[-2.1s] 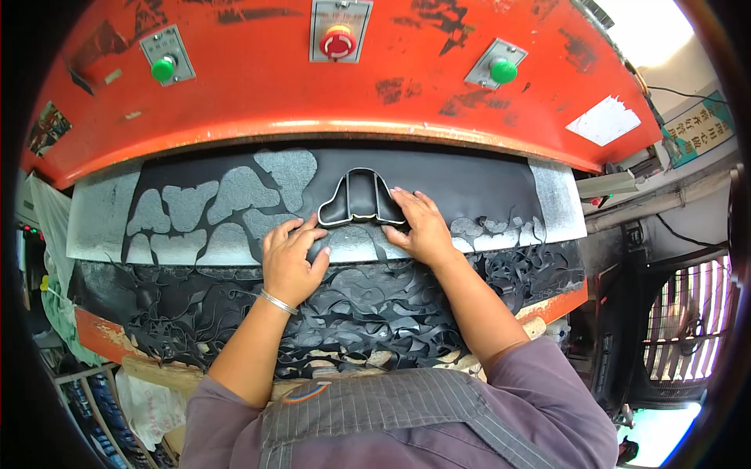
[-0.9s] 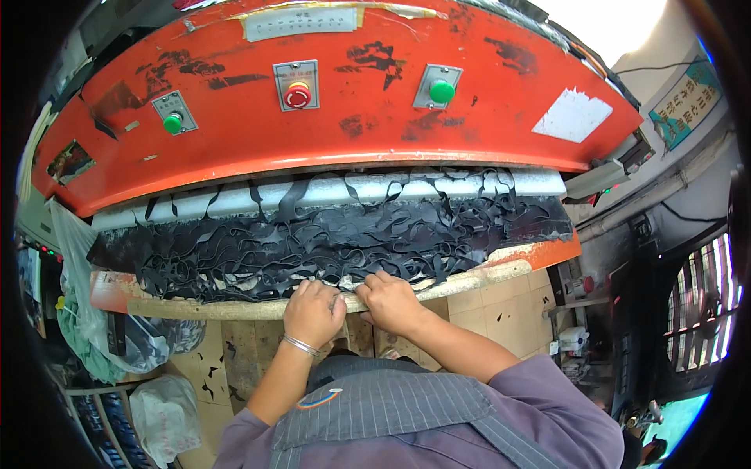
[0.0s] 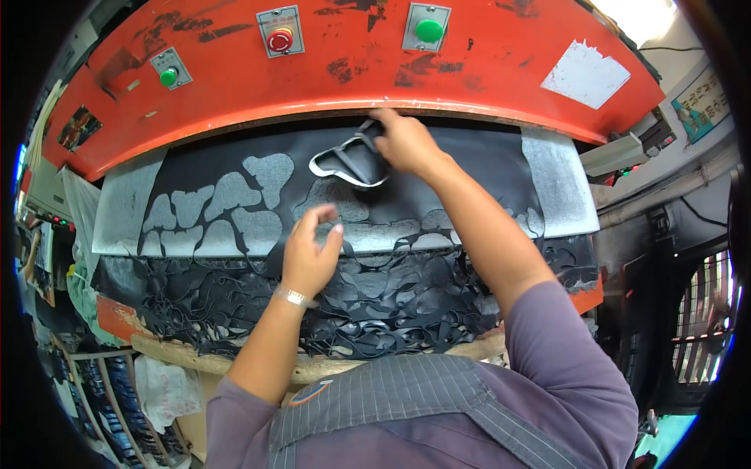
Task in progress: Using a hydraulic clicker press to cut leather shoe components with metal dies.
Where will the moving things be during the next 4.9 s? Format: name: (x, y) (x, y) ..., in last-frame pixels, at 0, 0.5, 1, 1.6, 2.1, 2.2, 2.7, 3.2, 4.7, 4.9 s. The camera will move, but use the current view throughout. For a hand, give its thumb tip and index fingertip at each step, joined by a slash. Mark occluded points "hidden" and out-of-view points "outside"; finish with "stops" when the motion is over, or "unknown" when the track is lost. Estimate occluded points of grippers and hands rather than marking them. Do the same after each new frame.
large bell-shaped metal cutting die: (351, 162) (392, 188) (397, 193) (387, 213) (381, 203) (380, 201) (375, 192) (389, 299) (424, 315) (458, 205)
left hand: (345, 232)/(339, 213) (361, 218)/(333, 179) (371, 225)/(342, 183) (135, 150)/(145, 169) (340, 371)/(336, 365) (340, 367)/(334, 362) (341, 327)/(337, 325) (373, 278)/(388, 266) (218, 458)/(213, 444) (232, 287)/(223, 273)
right hand: (385, 142)/(379, 121) (405, 220)/(419, 183) (411, 228)/(421, 194) (470, 118)/(490, 118) (387, 388)/(414, 358) (386, 386)/(413, 356) (368, 229)/(370, 174) (393, 331)/(388, 283) (440, 284)/(410, 277) (467, 224)/(474, 186)

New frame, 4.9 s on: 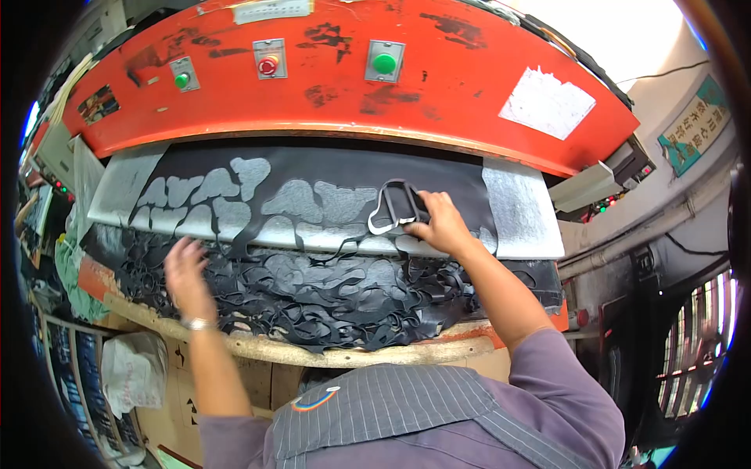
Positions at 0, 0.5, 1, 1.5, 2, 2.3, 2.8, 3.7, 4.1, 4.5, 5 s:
large bell-shaped metal cutting die: (397, 208) (393, 193) (392, 192) (394, 191) (394, 191) (394, 191) (394, 191) (424, 193) (435, 193) (425, 196) (452, 194)
sliding press table with white cutting board: (323, 243) (323, 243) (323, 243) (323, 243) (323, 243) (306, 246) (345, 234) (369, 228) (369, 228) (343, 232) (352, 231)
left hand: (191, 255)/(187, 244) (357, 226)/(349, 192) (355, 224)/(346, 190) (270, 183)/(250, 160) (145, 181)/(135, 163) (333, 359)/(331, 349) (333, 327)/(320, 327) (397, 214)/(381, 184) (408, 220)/(391, 185) (388, 215)/(366, 178) (133, 139)/(120, 134)
right hand: (410, 230)/(418, 195) (412, 221)/(421, 188) (416, 227)/(420, 196) (429, 224)/(449, 195) (369, 177)/(395, 159) (374, 374)/(369, 342) (368, 277)/(370, 268) (442, 190)/(450, 177) (444, 226)/(452, 193) (442, 223)/(454, 190) (346, 114)/(371, 101)

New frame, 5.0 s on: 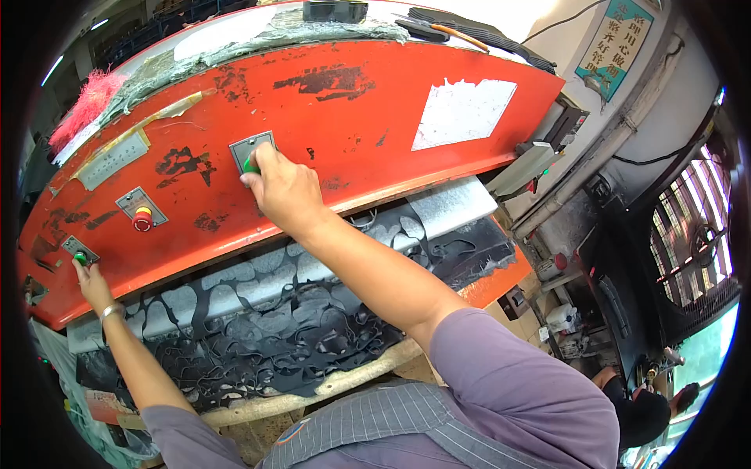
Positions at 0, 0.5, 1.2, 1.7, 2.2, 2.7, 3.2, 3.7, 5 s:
large bell-shaped metal cutting die: (361, 218) (356, 211) (350, 203) (341, 263) (357, 301) (358, 306) (212, 246) (217, 234) (217, 253)
sliding press table with white cutting board: (287, 287) (289, 286) (289, 291) (280, 309) stops
stack of cut black leather pieces: hidden hidden hidden (318, 293) (254, 330) (221, 310) (223, 308) (220, 310) hidden
left hand: (88, 267)/(76, 265) (313, 377)/(310, 375) (315, 380)/(308, 387) (312, 340)/(309, 334) (237, 305)/(235, 305) (212, 268)/(203, 247) (209, 269)/(190, 243) (208, 272)/(191, 246) (135, 260)/(138, 257)
right hand: (241, 188)/(257, 167) (364, 383)/(353, 361) (348, 242)/(340, 199) (348, 313)/(322, 275) (376, 332)/(351, 297) (361, 308)/(384, 275) (247, 250)/(223, 230) (262, 249)/(252, 211) (267, 212)/(277, 192)

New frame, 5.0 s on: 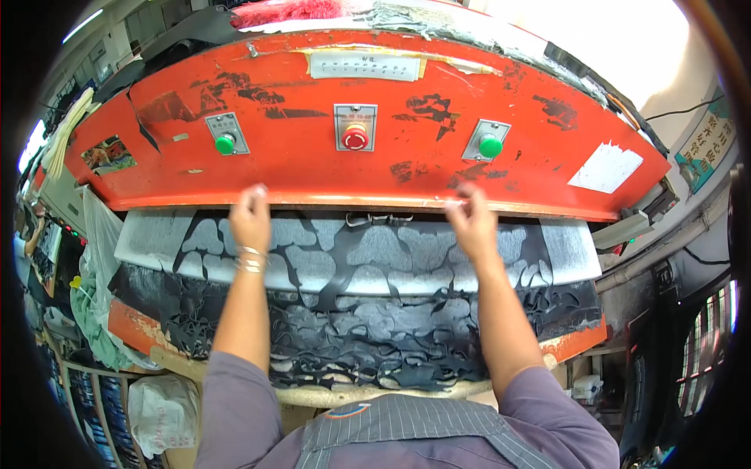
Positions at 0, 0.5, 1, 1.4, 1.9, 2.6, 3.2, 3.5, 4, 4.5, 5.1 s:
large bell-shaped metal cutting die: (378, 218) (378, 218) (378, 218) (355, 218) (423, 200) (428, 207) (430, 213) hidden hidden hidden (465, 208)
sliding press table with white cutting board: (358, 285) (358, 285) (353, 276) (381, 283) (381, 283) (381, 283) (381, 283) (381, 283) (336, 259) (343, 280) (384, 302)
left hand: (264, 188)/(267, 185) (347, 338)/(337, 342) (377, 385)/(369, 383) (366, 275)/(358, 254) (399, 221)/(382, 193) (396, 221)/(378, 190) (302, 171)/(303, 165) (216, 123)/(224, 140) (460, 368)/(450, 367) (461, 384)/(450, 383) (428, 261)/(423, 247)
right hand: (453, 202)/(465, 187) (408, 372)/(412, 346) (402, 383)/(407, 370) (353, 211)/(352, 210) (444, 196)/(451, 187) (432, 235)/(445, 210) (450, 213)/(473, 182) (486, 151)/(502, 151) (484, 381)/(475, 359) (475, 204)/(466, 200) (475, 196)/(479, 193)

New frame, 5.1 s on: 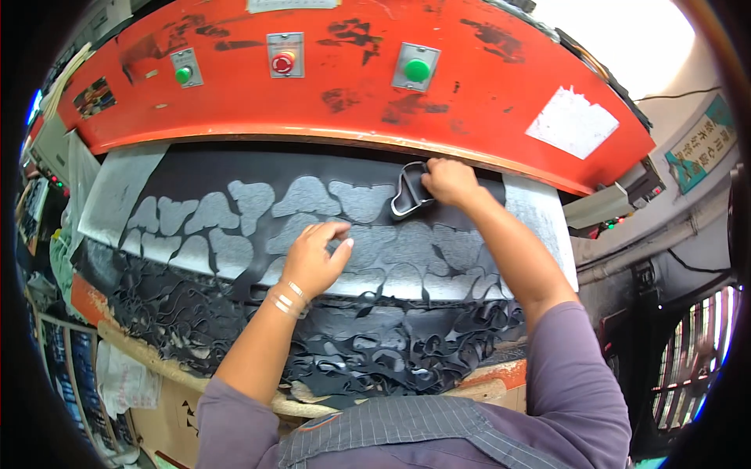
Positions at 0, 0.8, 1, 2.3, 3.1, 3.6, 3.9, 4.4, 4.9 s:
large bell-shaped metal cutting die: (413, 190) (424, 204) (425, 203) hidden (385, 202) (450, 197) stops
sliding press table with white cutting board: (323, 284) (323, 284) (323, 284) (329, 278) (369, 274) (369, 274) (369, 274) (368, 273) (381, 277)
left hand: (349, 246)/(346, 229) (390, 228)/(385, 201) (391, 227)/(391, 200) (323, 393)/(318, 387) (373, 277)/(367, 274) (417, 209)/(406, 172) (420, 213)/(412, 175) (413, 208)/(408, 175) (143, 129)/(126, 116)
right hand: (427, 178)/(434, 174) (450, 231)/(458, 208) (451, 230)/(461, 206) (367, 409)/(372, 391) (386, 194)/(384, 193) (473, 196)/(483, 188) (456, 228)/(473, 199) (454, 230)/(473, 195) (399, 120)/(426, 109)

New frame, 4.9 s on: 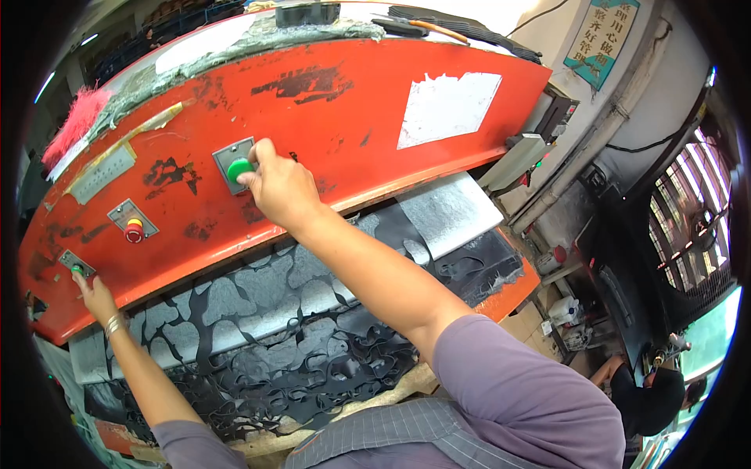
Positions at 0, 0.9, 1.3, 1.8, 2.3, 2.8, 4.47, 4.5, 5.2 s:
large bell-shaped metal cutting die: (353, 208) (352, 214) (346, 194) (369, 291) (391, 241) (399, 208) (373, 337) stops
sliding press table with white cutting board: (293, 314) (323, 302) (333, 298) stops
stack of cut black leather pieces: hidden hidden hidden (346, 294) (342, 329) (370, 264) (298, 396) (301, 397) (301, 405)
left hand: (93, 275)/(77, 270) (354, 405)/(346, 402) (338, 342)/(336, 338) (358, 298)/(339, 276) (301, 313)/(322, 320) (379, 249)/(375, 250) (275, 397)/(284, 407) (274, 401)/(284, 411) (272, 393)/(281, 404)
right hand: (243, 185)/(260, 162) (384, 394)/(378, 376) (332, 223)/(327, 189) (380, 317)/(357, 291) (414, 263)/(401, 260) (418, 230)/(402, 203) (287, 23)/(293, 9) (289, 24)/(293, 11) (414, 238)/(405, 215)

